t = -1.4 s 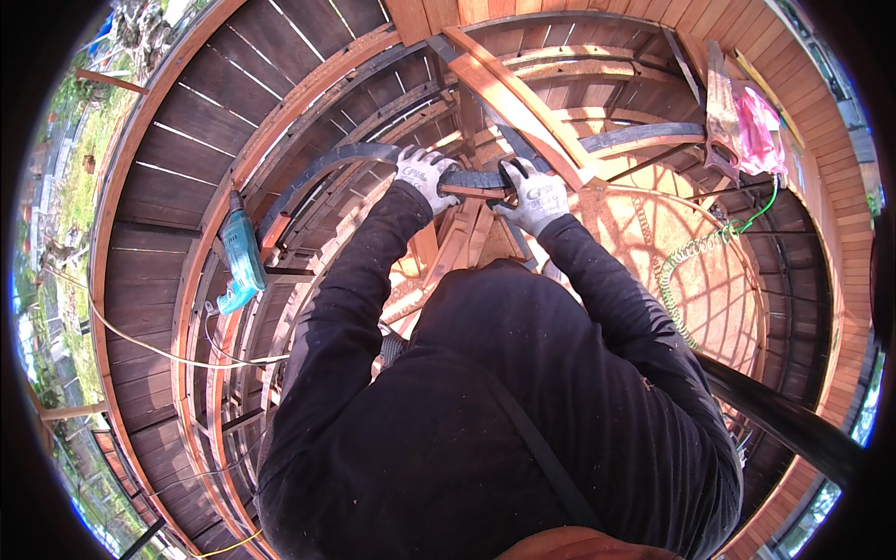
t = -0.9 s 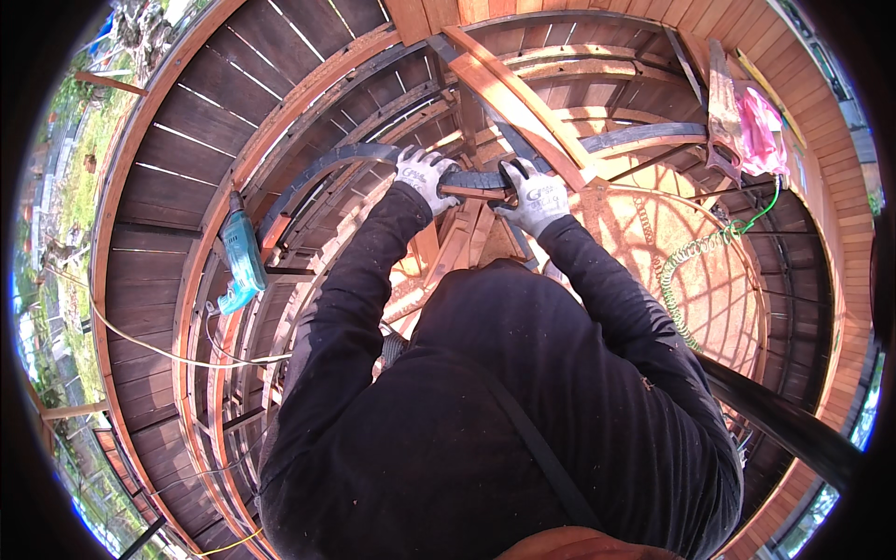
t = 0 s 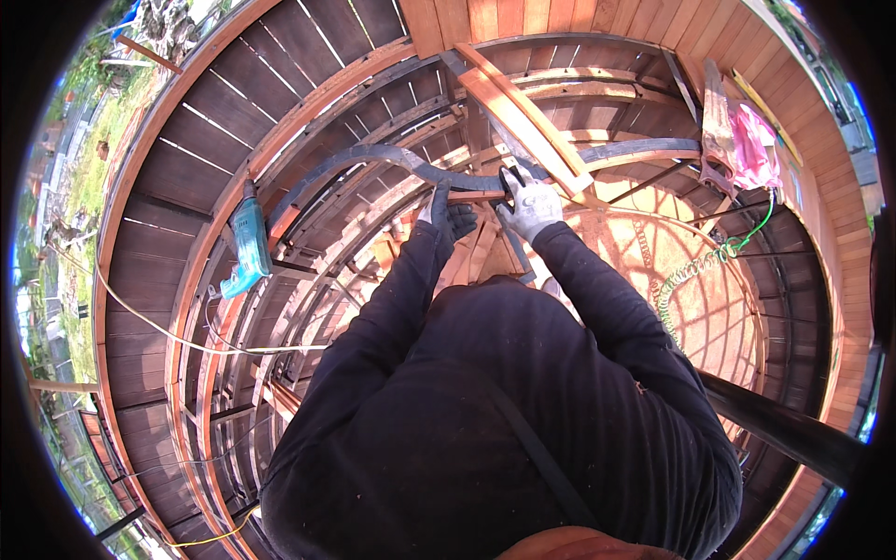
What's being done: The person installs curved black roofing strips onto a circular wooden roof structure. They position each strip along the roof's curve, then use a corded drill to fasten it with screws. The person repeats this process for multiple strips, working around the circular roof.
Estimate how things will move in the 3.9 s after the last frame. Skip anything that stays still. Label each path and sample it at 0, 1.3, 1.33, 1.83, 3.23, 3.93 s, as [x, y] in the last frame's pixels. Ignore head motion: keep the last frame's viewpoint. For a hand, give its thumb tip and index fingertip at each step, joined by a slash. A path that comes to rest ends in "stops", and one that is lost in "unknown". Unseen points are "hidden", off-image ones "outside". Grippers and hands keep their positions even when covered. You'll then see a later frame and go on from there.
small wooden block: [476, 196] [469, 222] [469, 222] [480, 200] stops
left hand: [448, 183]/[459, 193] [452, 211]/[455, 208] [451, 211]/[455, 209] [456, 189]/[462, 190] [461, 194]/[468, 191] [467, 195]/[471, 193]
right hand: [499, 204]/[506, 168] [496, 216]/[486, 217] [496, 215]/[486, 216] [491, 205]/[482, 208] [501, 206]/[496, 208] [502, 210]/[509, 210]

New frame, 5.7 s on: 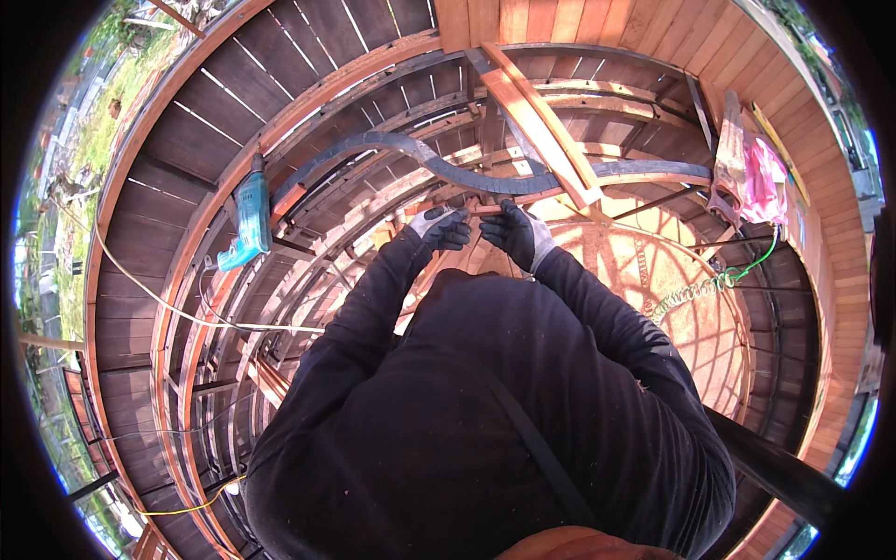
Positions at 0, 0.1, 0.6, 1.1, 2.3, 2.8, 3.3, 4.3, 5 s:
small wooden block: [480, 210] [480, 210] [492, 199] [492, 198] [480, 198] [488, 198] [498, 200] [495, 238] [336, 337]
left hand: [462, 211]/[467, 213] [456, 205]/[467, 211] [461, 186]/[469, 192] [473, 189]/[481, 194] [466, 210]/[467, 162] [483, 208]/[483, 172] [482, 209]/[482, 172] [502, 251]/[488, 247] [348, 334]/[338, 331]
right hand: [509, 201]/[495, 208] [508, 201]/[495, 208] [510, 205]/[491, 213] [509, 202]/[496, 210] [505, 209]/[506, 175] [505, 209]/[506, 176] [531, 265]/[537, 240] [542, 275]/[532, 272] [298, 222]/[308, 226]

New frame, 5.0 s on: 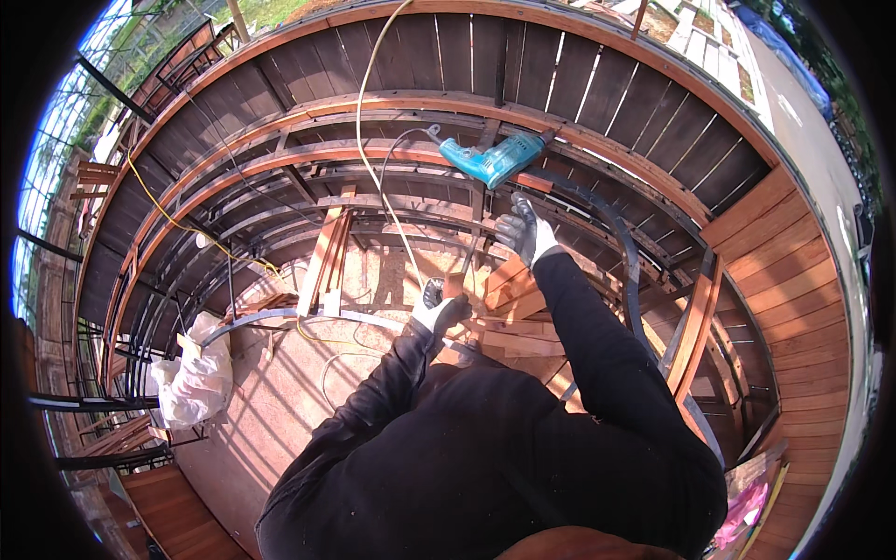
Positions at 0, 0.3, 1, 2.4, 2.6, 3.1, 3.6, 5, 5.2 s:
small wooden block: [452, 288] [384, 302] [559, 343] hidden hidden hidden hidden hidden [686, 455]
teal corded drill: [504, 158] [504, 158] [600, 348] [652, 543] [646, 533] [650, 540] [674, 545] [657, 530] [658, 536]
metal screw: hidden hidden hidden hidden hidden hidden [744, 482] [715, 464] [715, 460]
left hand: [463, 298]/[458, 287] [402, 303]/[403, 296] [585, 301]/[606, 324] [744, 523]/[745, 519] [739, 528]/[742, 522] [727, 530]/[736, 522] [751, 476]/[755, 475] [716, 456]/[734, 452] [697, 447]/[708, 441]
right hand: [521, 200]/[514, 206] [497, 162]/[495, 165] [565, 402]/[616, 370] [635, 547]/[641, 533] [627, 537]/[631, 525] [631, 542]/[634, 533] [650, 559]/[660, 540] [633, 544]/[656, 522] [634, 550]/[656, 526]

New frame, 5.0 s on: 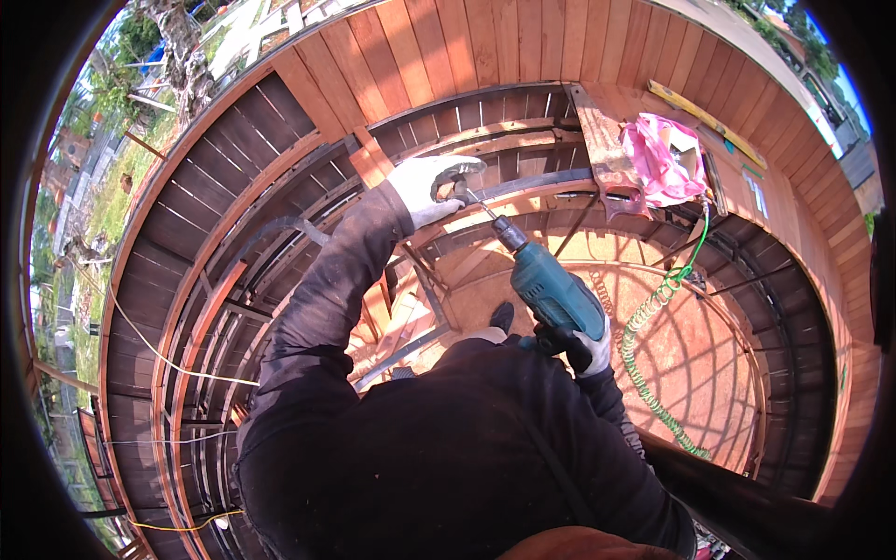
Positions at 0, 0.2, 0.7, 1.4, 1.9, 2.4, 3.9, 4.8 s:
small wooden block: hidden [444, 236] [442, 334] [381, 259] [391, 254] stops
teal corded drill: [554, 291] [559, 294] [578, 272] [456, 303] [410, 310] stops
metal screw: [475, 197] [485, 194] [520, 162] [382, 255] [361, 258] [361, 254] stops
left hand: [458, 197]/[470, 169] [428, 223]/[447, 202] [442, 314]/[455, 314] [376, 274]/[378, 274] [382, 267]/[381, 260] [380, 265]/[378, 257] stops
right hand: [563, 328]/[569, 283] [565, 331]/[568, 286] [597, 309]/[573, 284] [466, 337]/[478, 292] [409, 343]/[428, 299] stops

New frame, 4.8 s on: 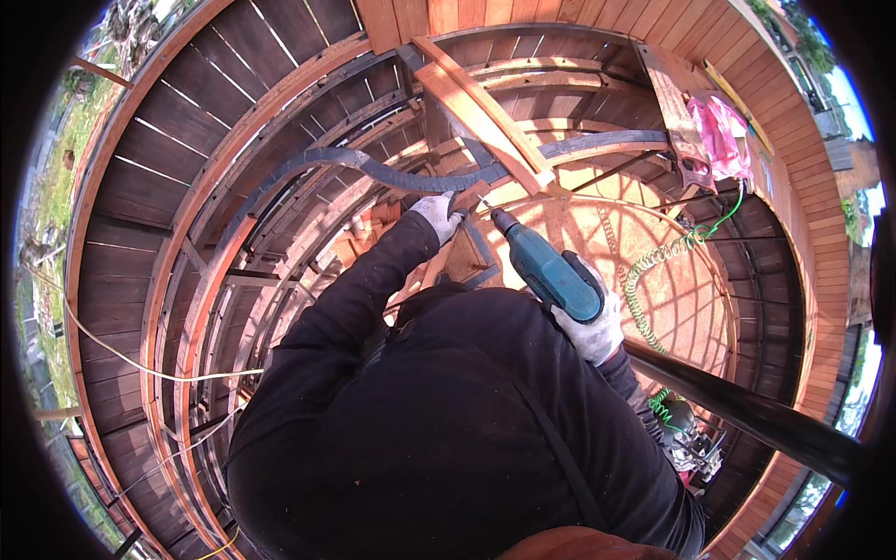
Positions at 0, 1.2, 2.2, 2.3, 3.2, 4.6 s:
small wooden block: [469, 196] [446, 185] [455, 180] [454, 178] [459, 177] [465, 174]
teal corded drill: [552, 272] [526, 223] [474, 140] [472, 136] [458, 132] [463, 134]
left hand: [461, 212]/[451, 193] [449, 199]/[449, 196] [457, 188]/[466, 190] [457, 187]/[466, 190] [462, 192]/[467, 188] [464, 190]/[470, 188]
right hand: [553, 313]/[575, 259] [539, 262]/[549, 197] [508, 157]/[479, 108] [506, 155]/[479, 104] [490, 143]/[463, 103] [511, 139]/[465, 123]

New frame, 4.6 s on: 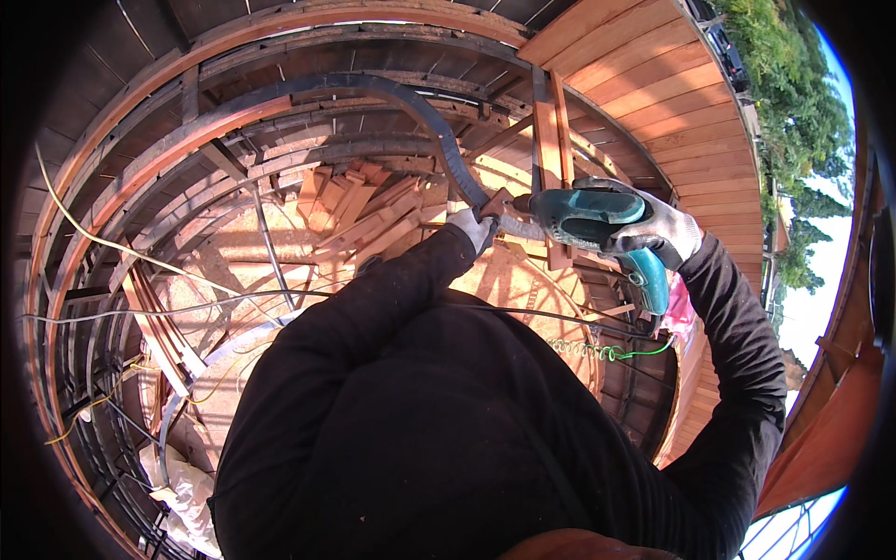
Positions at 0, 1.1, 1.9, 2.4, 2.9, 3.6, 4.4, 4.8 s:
small wooden block: [496, 204] [500, 207] [503, 215] [503, 222] [508, 230] [507, 230] [489, 209] [472, 232]
teal corded drill: [588, 217] [594, 220] [595, 220] [596, 225] [596, 232] [587, 262] [577, 294] [564, 366]
left hand: [487, 218]/[489, 218] [495, 224]/[489, 225] [499, 233]/[487, 232] [500, 240]/[488, 237] [500, 251]/[489, 250] [500, 255]/[488, 250] [485, 226]/[485, 226] [453, 245]/[456, 225]
right hand: [620, 253]/[596, 211] [611, 253]/[605, 200] [615, 254]/[611, 204] stops

